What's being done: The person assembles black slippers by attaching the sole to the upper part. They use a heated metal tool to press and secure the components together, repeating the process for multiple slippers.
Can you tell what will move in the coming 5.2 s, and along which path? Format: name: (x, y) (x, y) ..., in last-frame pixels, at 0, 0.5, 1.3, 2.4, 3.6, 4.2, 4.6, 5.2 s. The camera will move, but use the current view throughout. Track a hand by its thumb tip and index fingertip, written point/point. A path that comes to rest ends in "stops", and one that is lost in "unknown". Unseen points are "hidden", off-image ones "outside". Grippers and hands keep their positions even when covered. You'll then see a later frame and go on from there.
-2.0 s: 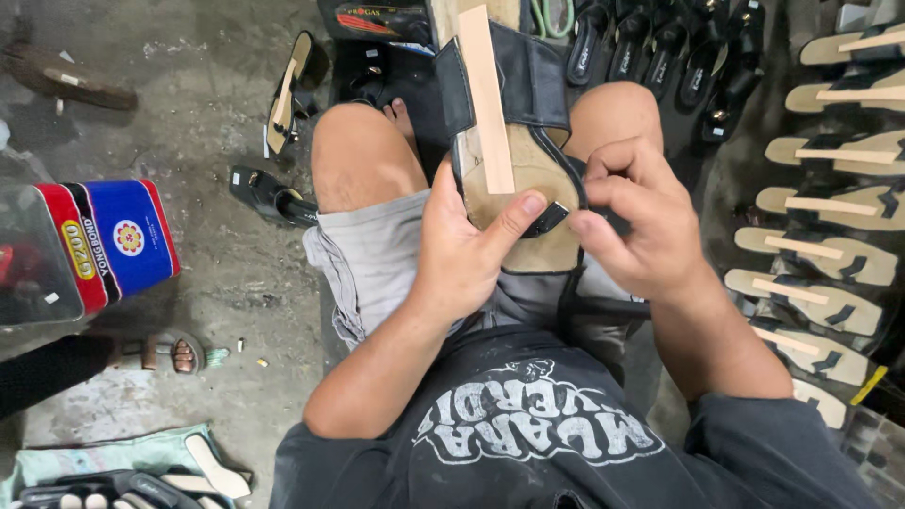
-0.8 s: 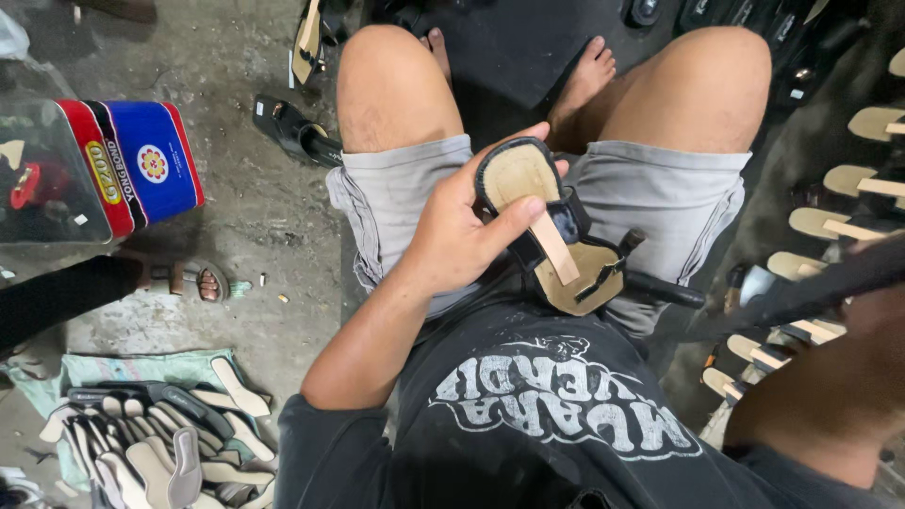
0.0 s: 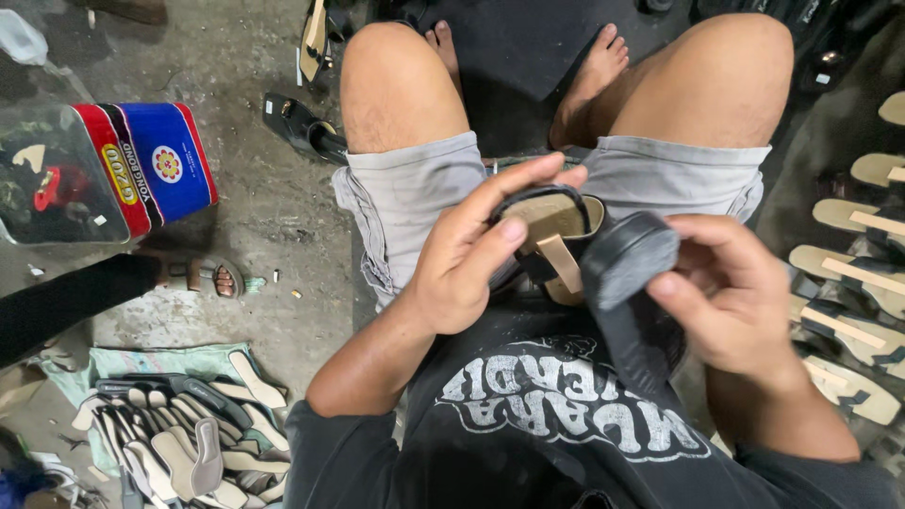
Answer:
black slipper upper with tan underside: (554, 238) (542, 208) (546, 214) (586, 227) (583, 223) (609, 164) (598, 198) (581, 186)
black rubber sole: (636, 314) (580, 285) (573, 294) (554, 322) (547, 301) (626, 220) (618, 240) (617, 222)
left hand: (514, 224)/(551, 162) (488, 215)/(562, 175) (559, 260)/(571, 190) (571, 368)/(589, 275) (571, 338)/(586, 311) (480, 238)/(436, 166) (591, 307)/(560, 200) (609, 246)/(582, 233)
right hand: (662, 282)/(667, 228) (607, 266)/(620, 213) (603, 274)/(616, 218) (593, 296)/(607, 286) (590, 291)/(598, 285) (735, 225)/(772, 192) (690, 179)/(712, 153) (661, 160)/(695, 121)

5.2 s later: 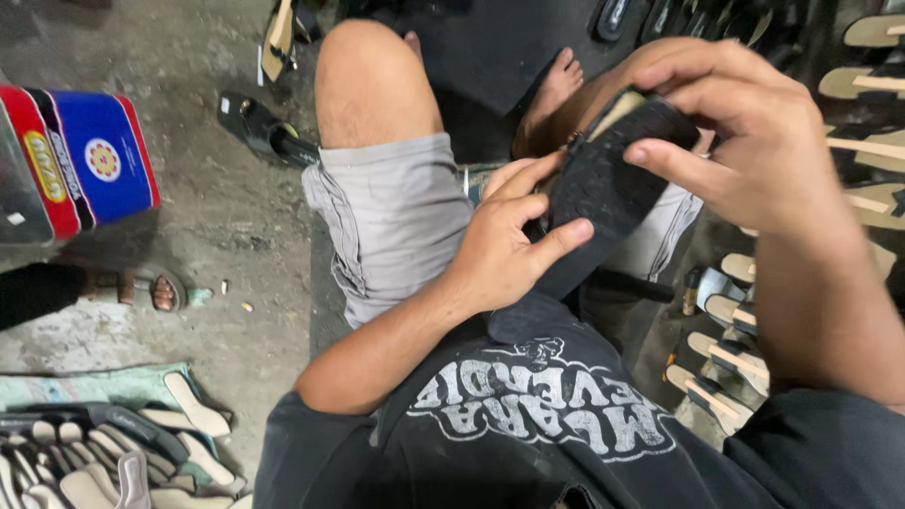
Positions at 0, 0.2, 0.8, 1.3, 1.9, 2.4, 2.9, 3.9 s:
black slipper upper with tan underside: (559, 177) (546, 182) (545, 245) (535, 212) (573, 217) (567, 180) (579, 179) (705, 194)
black rubber sole: (594, 212) (582, 206) (591, 239) (564, 228) (572, 171) (575, 158) (587, 158) (725, 186)
left hand: (586, 236)/(559, 225) (578, 234)/(562, 191) (582, 187)/(592, 133) (551, 157)/(550, 138) (455, 119)/(447, 80) (626, 208)/(645, 170) (648, 203)/(639, 185) (735, 233)/(775, 180)
right hand: (635, 150)/(666, 112) (636, 125)/(649, 120) (621, 176)/(647, 156) (599, 171)/(598, 150) (619, 249)/(645, 176) (625, 210)/(665, 165) (645, 214)/(666, 177) (834, 294)/(837, 234)

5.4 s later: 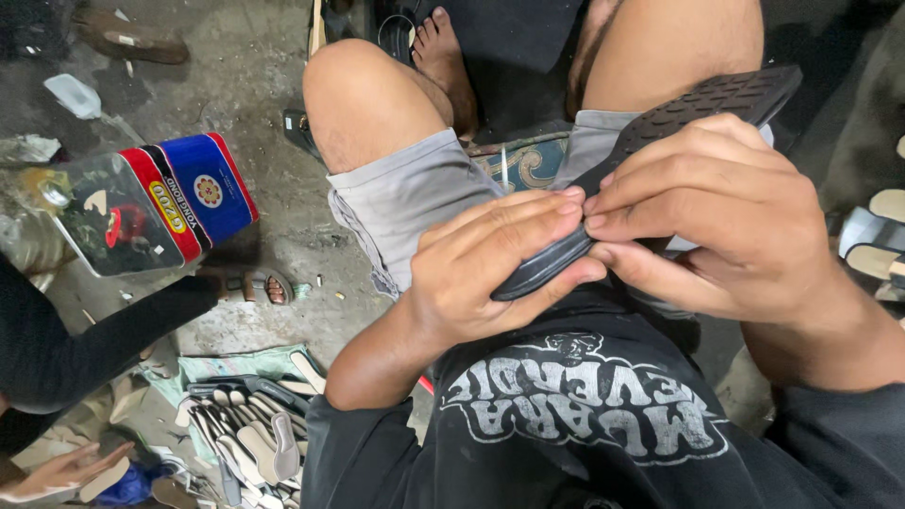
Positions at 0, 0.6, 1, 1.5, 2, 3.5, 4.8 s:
black slipper upper with tan underside: (601, 226) (573, 214) (560, 174) (512, 115) (509, 138) (532, 127) hidden
black rubber sole: (629, 156) (591, 150) (559, 127) (434, 75) (496, 207) (509, 166) hidden
left hand: (601, 263)/(575, 205) (535, 255)/(521, 193) (504, 163)/(532, 108) (529, 206)/(458, 98) (490, 142)/(499, 127) (432, 78)/(436, 44) outside
right hand: (594, 246)/(607, 222) (600, 234)/(593, 192) (576, 136)/(580, 96) (609, 230)/(602, 104) (559, 190)/(554, 164) (640, 109)/(631, 70) unknown

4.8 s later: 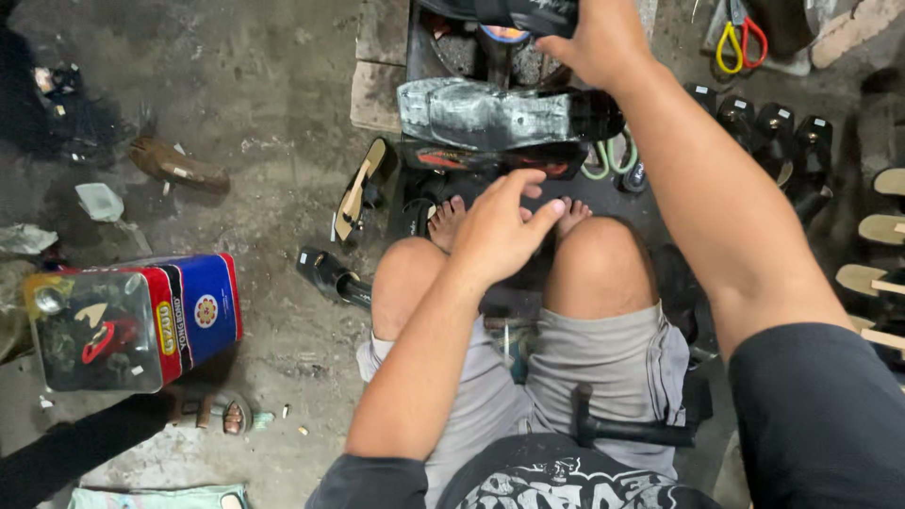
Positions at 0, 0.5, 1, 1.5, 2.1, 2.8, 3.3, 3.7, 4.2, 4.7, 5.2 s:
black slipper upper with tan underside: hidden (573, 19) (543, 359) (547, 401) (542, 395) (544, 397) (535, 403) (535, 402) (538, 413) (538, 418) (543, 408)
black rubber sole: hidden (562, 41) (566, 360) (564, 398) (557, 395) (559, 398) (548, 404) (548, 402) (552, 413) (554, 418) (559, 408)
black-handled metal hammer tool: (625, 430) (625, 430) (640, 433) (655, 437) (641, 459) (640, 445) (623, 418) (621, 409) (618, 383) (622, 362) (637, 351)
left hand: (556, 211)/(538, 182) (535, 195)/(501, 140) (559, 340)/(495, 209) (556, 415)/(522, 311) (545, 450)/(533, 333) (558, 459)/(536, 337) (543, 433)/(523, 327) (545, 423)/(530, 326) (535, 377)/(532, 324) (536, 372)/(535, 323) (545, 354)/(543, 306)

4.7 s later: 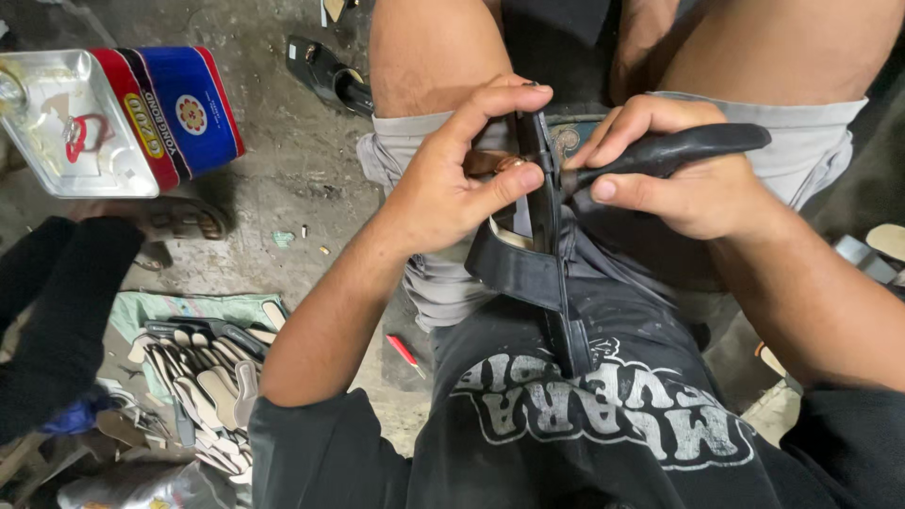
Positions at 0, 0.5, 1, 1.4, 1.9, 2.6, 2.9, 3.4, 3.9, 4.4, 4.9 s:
black slipper upper with tan underside: (534, 240) (539, 220) (562, 181) (570, 192) (582, 206) (589, 257) (581, 278) (566, 253) (587, 247) (578, 238) (566, 212)
black rubber sole: (556, 240) (561, 220) (584, 178) (594, 189) (615, 204) (613, 259) (597, 282) (575, 256) (600, 243) (590, 229) (576, 207)
black-handled metal hammer tool: (665, 150) (691, 115) (717, 185) (730, 239) (759, 215) (740, 294) (704, 304) (698, 315) (706, 301) (686, 333) (695, 294)
left hand: (536, 181)/(537, 108) (547, 143)/(548, 61) (586, 192)/(585, 83) (593, 216)/(604, 148) (604, 241)/(626, 186) (607, 332)/(644, 214) (594, 328)/(620, 251) (584, 336)/(608, 282) (615, 300)/(608, 207) (560, 200)/(481, 93) (564, 259)/(533, 78)
right hand: (598, 192)/(605, 169) (610, 160)/(617, 133) (621, 203)/(633, 178) (636, 235)/(660, 215) (663, 247)/(681, 220) (658, 319)/(671, 297) (635, 326)/(648, 308) (632, 340)/(644, 320) (640, 326)/(639, 256) (627, 295)/(657, 287) (637, 309)/(640, 283)

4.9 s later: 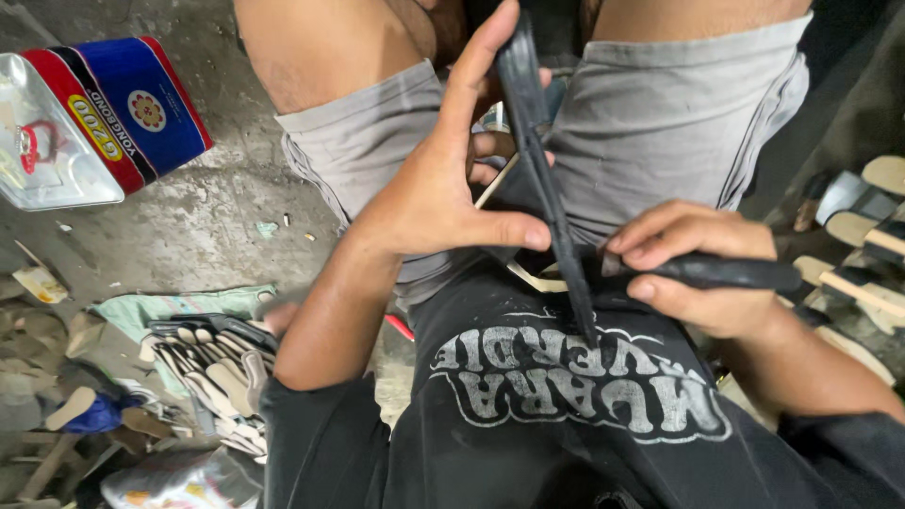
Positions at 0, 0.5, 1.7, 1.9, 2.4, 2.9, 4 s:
black slipper upper with tan underside: (537, 191) (581, 192) (612, 254) (617, 257) (623, 171) (647, 93) outside
black rubber sole: (549, 184) (601, 194) (648, 255) (648, 258) (680, 184) (611, 98) hidden
black-handled metal hammer tool: (700, 270) (736, 240) (763, 265) (765, 281) hidden hidden (613, 272)
left hand: (538, 245)/(486, 29) (589, 276)/(567, 58) (614, 297)/(629, 119) (619, 288)/(638, 107) (520, 123)/(615, 80) (502, 156)/(574, 5) outside
right hand: (632, 290)/(634, 261) (644, 278)/(645, 256) (678, 316)/(684, 288) (689, 314)/(680, 278) (669, 264)/(663, 212) (668, 253)/(740, 174) outside

